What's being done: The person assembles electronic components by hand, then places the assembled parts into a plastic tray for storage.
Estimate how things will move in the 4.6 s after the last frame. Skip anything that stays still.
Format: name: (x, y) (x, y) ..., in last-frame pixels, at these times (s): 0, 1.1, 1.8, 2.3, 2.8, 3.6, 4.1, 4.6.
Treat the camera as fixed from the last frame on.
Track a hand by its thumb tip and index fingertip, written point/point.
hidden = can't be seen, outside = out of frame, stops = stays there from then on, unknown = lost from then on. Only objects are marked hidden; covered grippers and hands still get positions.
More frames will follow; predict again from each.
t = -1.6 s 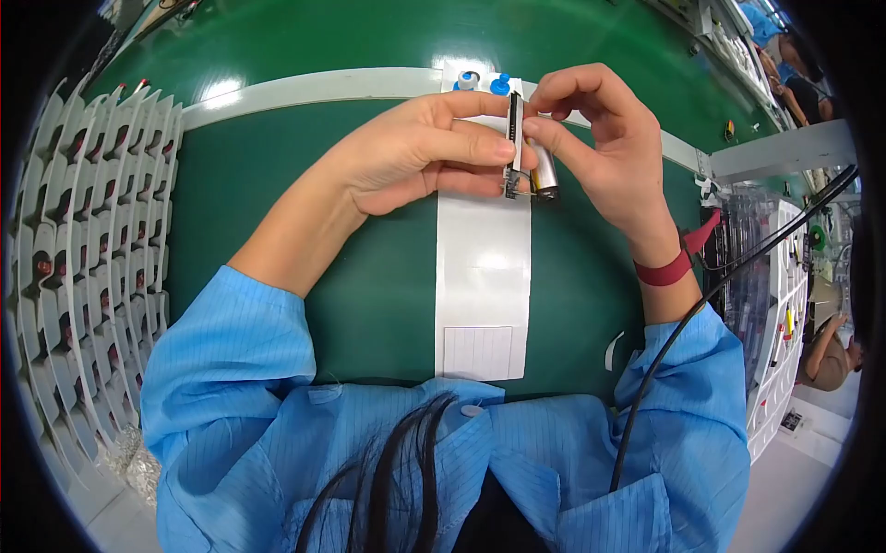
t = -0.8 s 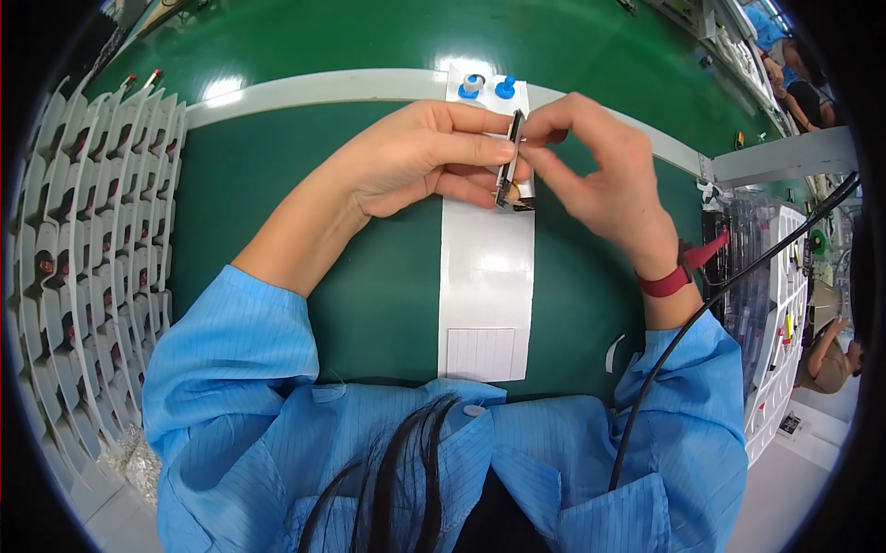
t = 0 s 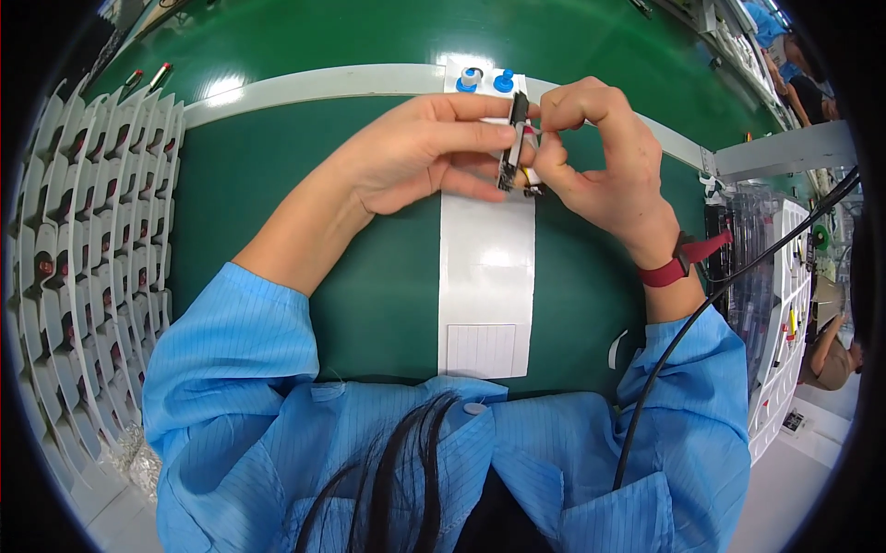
black circuit board with red-tipped battery: (519, 147) (513, 109) (521, 110) (522, 113) (522, 116) (521, 101) (634, 66) (692, 113)
left hand: (511, 131)/(532, 121) (503, 110)/(516, 89) (513, 126)/(516, 91) (516, 135)/(522, 92) (518, 134)/(525, 92) (522, 150)/(516, 82) (489, 98)/(496, 71) outside
right hand: (558, 122)/(569, 111) (526, 107)/(529, 80) (527, 113)/(528, 93) unknown

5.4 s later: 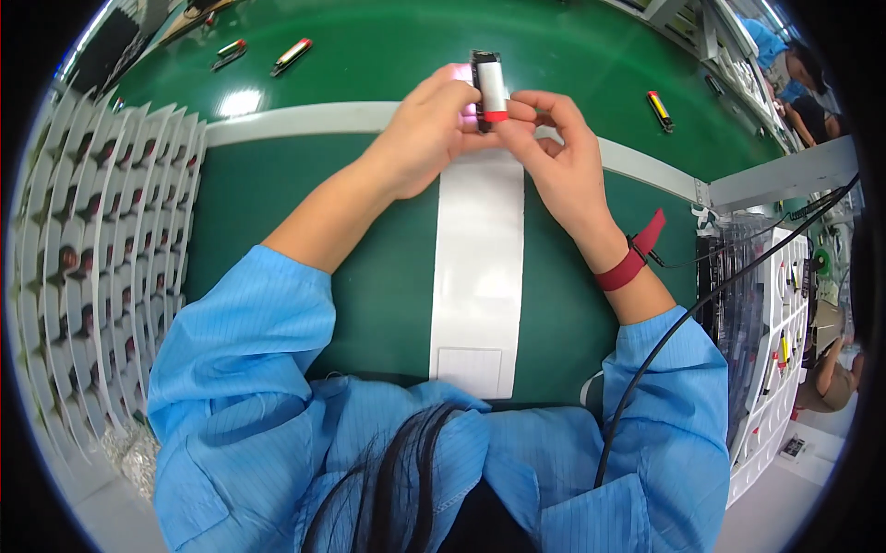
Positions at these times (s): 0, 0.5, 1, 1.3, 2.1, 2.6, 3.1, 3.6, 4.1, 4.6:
black circuit board with red-tipped battery: (489, 90) (505, 137) (519, 143) (498, 145) (551, 189) (551, 204) (552, 207) (544, 208) (546, 214) (547, 207)
white adhesive tape strip: hidden hidden hidden hidden (500, 373) (494, 370) (547, 209) (535, 206) stops
left hand: (473, 84)/(502, 80) (475, 134)/(503, 124) (481, 119)/(494, 124) (473, 142)/(498, 139) (512, 197)/(524, 192) (516, 205)/(528, 202) (515, 195)/(528, 195) (514, 192)/(524, 191) (515, 209)/(526, 198) (521, 212)/(527, 201)
right hand: (503, 126)/(517, 103) (515, 136)/(512, 127) (516, 158)/(515, 143) (517, 201)/(490, 169) (508, 362)/(503, 336) (506, 370)/(505, 362) (584, 214)/(585, 195) (565, 204)/(568, 195) (558, 209)/(566, 201) (567, 197)/(575, 190)

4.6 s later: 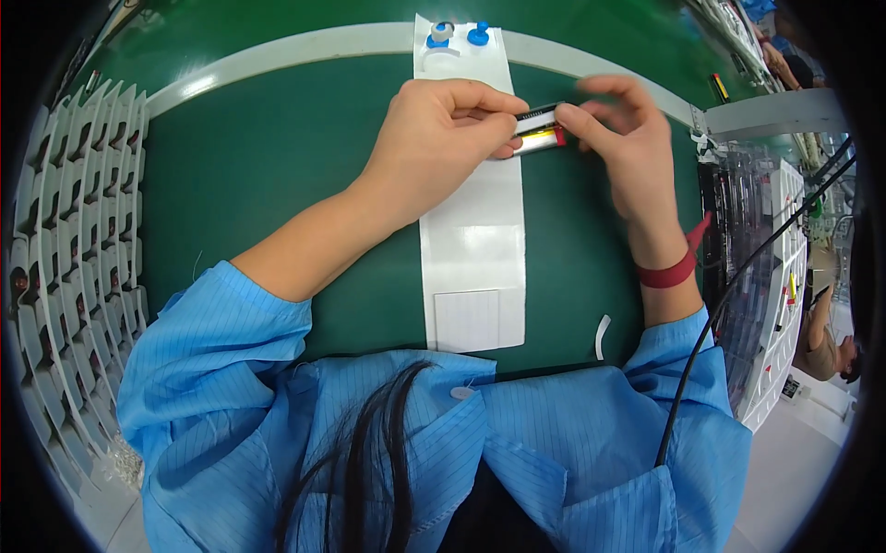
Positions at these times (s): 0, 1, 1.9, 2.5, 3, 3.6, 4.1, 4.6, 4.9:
black circuit board with red-tipped battery: (539, 130) (541, 166) (522, 114) (526, 102) (521, 90) (521, 102) (529, 92) stops
white adhesive tape strip: (536, 122) (538, 158) (590, 279) (694, 61) stops
left hand: (518, 125)/(522, 116) (527, 148)/(541, 124) (505, 114)/(525, 87) (505, 104)/(519, 67) (506, 99)/(513, 66) (516, 116)/(514, 75) (514, 113)/(514, 61) stops
right hand: (568, 109)/(576, 103) (560, 137)/(574, 121) (599, 213)/(602, 204) (540, 87)/(517, 89) (542, 81)/(522, 64) (534, 114)/(534, 75) (542, 97)/(531, 79) (537, 102)/(530, 78) (533, 104)/(528, 81)

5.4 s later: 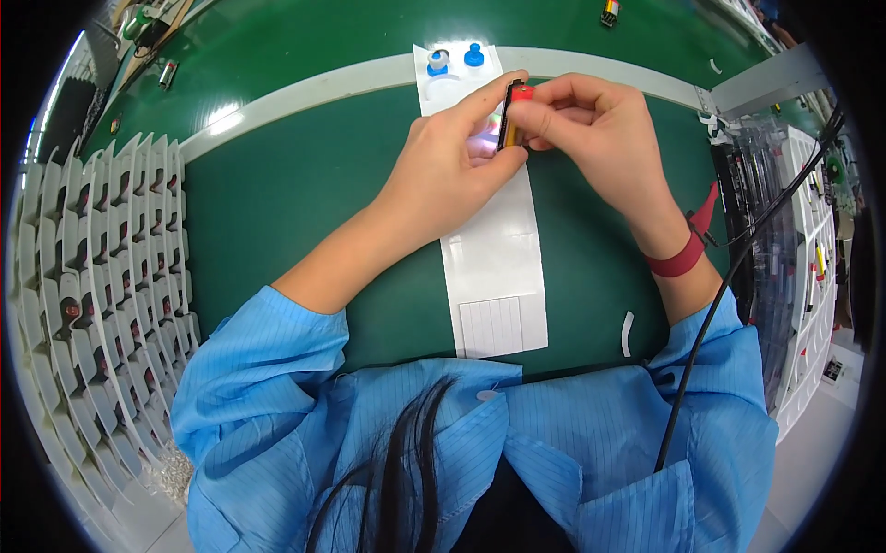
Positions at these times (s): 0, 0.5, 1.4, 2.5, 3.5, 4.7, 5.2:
black circuit board with red-tipped battery: (514, 118) (509, 152) hidden (681, 54) stops
black circuit board with red-tipped battery: outside outside (533, 23) (538, 160) (533, 136) (546, 164) (532, 156)
white adhesive tape strip: hidden hidden hidden hidden (542, 111) (547, 143) (543, 144)
left hand: (519, 152)/(517, 78) (502, 205)/(513, 107) outside (524, 115)/(536, 111) (510, 102)/(523, 104) (532, 135)/(546, 127) (536, 141)/(545, 111)
right hand: (519, 112)/(524, 106) (535, 133)/(517, 119) (543, 12)/outside (539, 338)/(528, 328) (570, 106)/(574, 93) (571, 115)/(574, 99) (560, 119)/(565, 105)

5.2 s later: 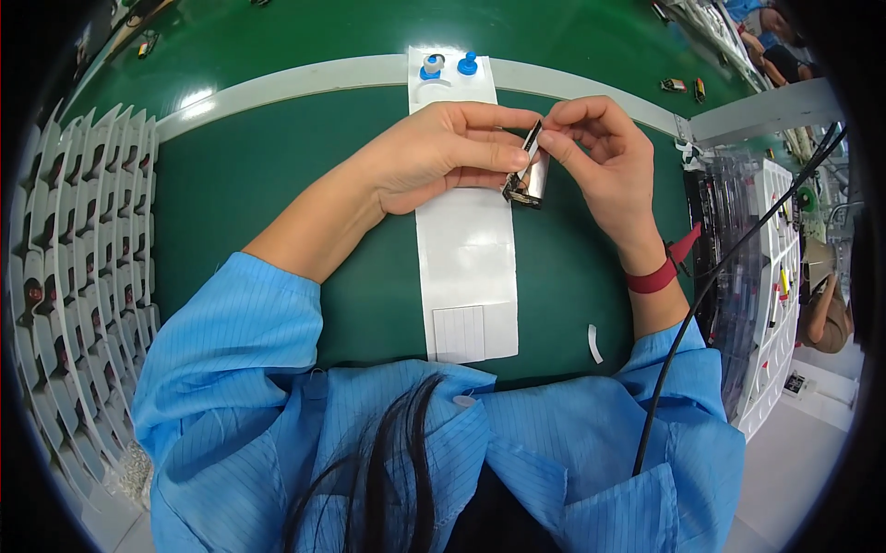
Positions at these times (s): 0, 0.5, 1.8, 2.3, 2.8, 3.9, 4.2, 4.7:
black circuit board with red-tipped battery: (527, 167) (531, 153) (525, 115) (511, 99) (513, 92) (520, 104) stops
white adhesive tape strip: (527, 156) (529, 142) (510, 114) (503, 98) (648, 36) stops
left hand: (524, 152)/(533, 124) (526, 149)/(534, 119) (507, 116)/(525, 89) (491, 98)/(513, 74) (490, 96)/(507, 66) (500, 115)/(502, 80) (506, 122)/(504, 78) (509, 129)/(513, 83)
right hand: (549, 134)/(555, 120) (561, 130)/(573, 110) (562, 95)/(563, 70) (535, 94)/(535, 72) (554, 72)/(527, 68) (530, 98)/(531, 85) (517, 109)/(522, 85) (517, 108)/(522, 91)

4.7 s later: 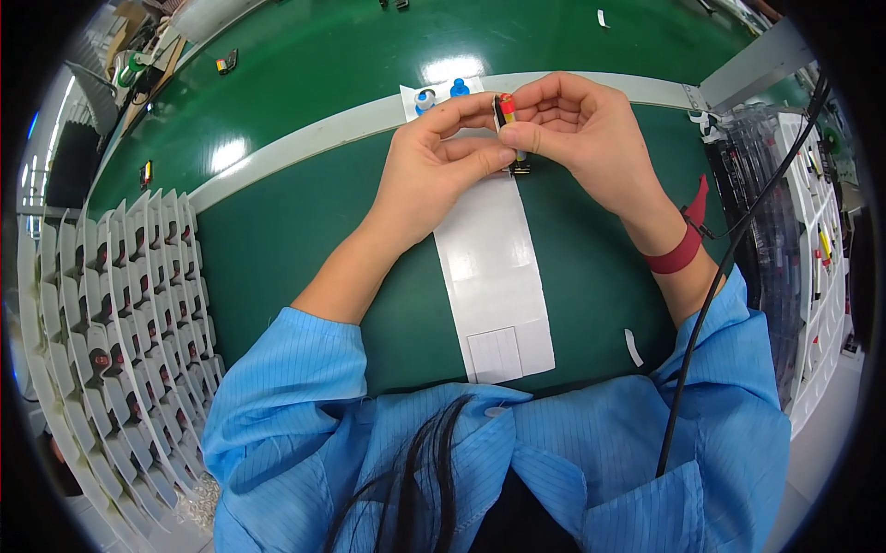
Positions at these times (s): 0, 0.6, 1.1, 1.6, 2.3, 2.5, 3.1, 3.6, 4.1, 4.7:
black circuit board with red-tipped battery: (509, 130) (518, 125) (516, 67) (560, 20) (557, 4) (552, 2) (582, 37) (621, 30) stops
black circuit board with red-tipped battery: (396, 4) (396, 4) (396, 4) (396, 4) (396, 4) (396, 4) outside (480, 83) (482, 150) (518, 183)
left hand: (509, 150)/(504, 100) (524, 171)/(512, 96) (517, 132)/(470, 54) outside (536, 7)/(523, 11) (542, 18)/(540, 23) outside (446, 101)/(466, 72) (464, 135)/(477, 134) (495, 165)/(505, 156)
right hand: (510, 129)/(514, 107) (506, 132)/(526, 117) (524, 61)/(533, 39) (552, 14)/(561, 9) outside outside (585, 6)/(581, 7) (483, 63)/(464, 66) (511, 149)/(508, 104) (643, 23)/(637, 20)

